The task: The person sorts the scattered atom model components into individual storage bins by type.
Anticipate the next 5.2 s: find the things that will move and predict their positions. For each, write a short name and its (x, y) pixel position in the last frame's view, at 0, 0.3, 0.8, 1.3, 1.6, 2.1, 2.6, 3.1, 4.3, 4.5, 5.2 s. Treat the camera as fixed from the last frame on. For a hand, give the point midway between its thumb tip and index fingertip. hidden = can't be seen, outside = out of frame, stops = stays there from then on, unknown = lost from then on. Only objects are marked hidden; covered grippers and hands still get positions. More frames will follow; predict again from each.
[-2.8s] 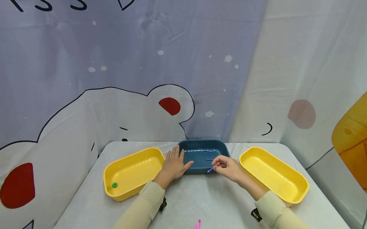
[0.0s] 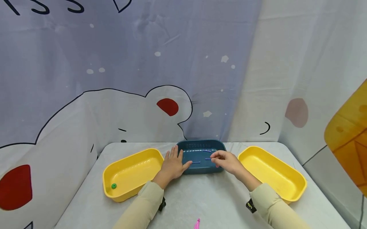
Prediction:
small purple bond stick: hidden hidden hidden hidden hidden hidden hidden hidden hidden (226, 226) (221, 203)
right hand: (209, 158) (211, 166) (216, 182) (221, 194) (224, 204) (226, 217) (227, 224) (226, 228) (227, 228) (227, 222) (225, 203)

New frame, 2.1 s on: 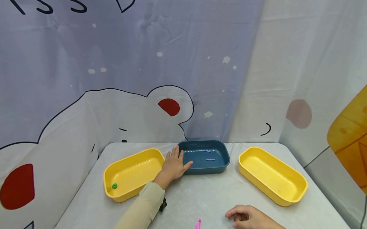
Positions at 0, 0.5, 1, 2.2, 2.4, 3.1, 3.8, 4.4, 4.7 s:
small purple bond stick: hidden hidden hidden hidden (228, 227) (222, 203) (216, 180) (210, 164) (207, 159)
right hand: (227, 217) (229, 224) (227, 228) (228, 228) (228, 223) (226, 203) (218, 180) (211, 164) (208, 159)

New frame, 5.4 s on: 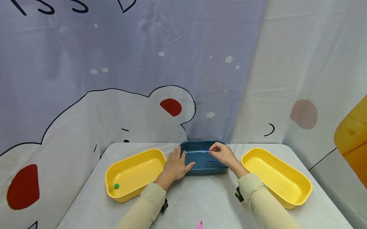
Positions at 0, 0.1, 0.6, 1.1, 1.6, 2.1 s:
small purple bond stick: (206, 151) (205, 151) (203, 148) (204, 154) (204, 160) hidden

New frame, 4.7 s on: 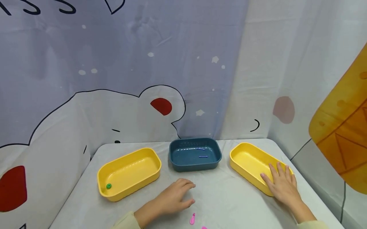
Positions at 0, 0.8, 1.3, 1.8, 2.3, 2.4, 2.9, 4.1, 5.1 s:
pink teardrop-shaped model piece: (193, 219) (193, 219) (192, 220) (194, 220) (199, 210) (201, 208) (209, 199) (227, 170) (240, 154)
left hand: (193, 192) (192, 213) (192, 215) (191, 216) (195, 207) (196, 205) (204, 197) (223, 168) (236, 153)

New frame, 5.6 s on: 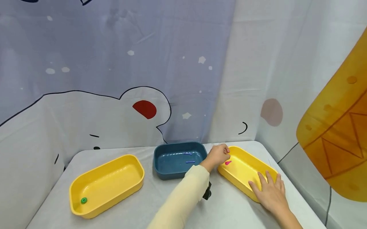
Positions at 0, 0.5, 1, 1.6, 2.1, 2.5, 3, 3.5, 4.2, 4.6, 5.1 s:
left hand: (226, 155) (223, 157) (215, 169) (205, 186) (199, 203) (196, 219) outside outside outside outside outside

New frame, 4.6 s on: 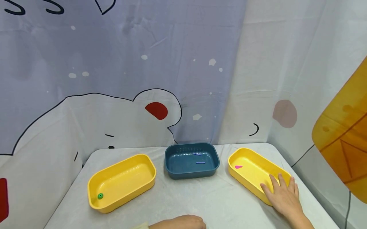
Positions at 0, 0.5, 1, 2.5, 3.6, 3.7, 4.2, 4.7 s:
pink teardrop-shaped model piece: hidden hidden hidden (219, 214) (231, 196) (232, 194) (235, 188) (238, 183)
left hand: outside outside outside (211, 211) (223, 194) (224, 193) (228, 187) (231, 182)

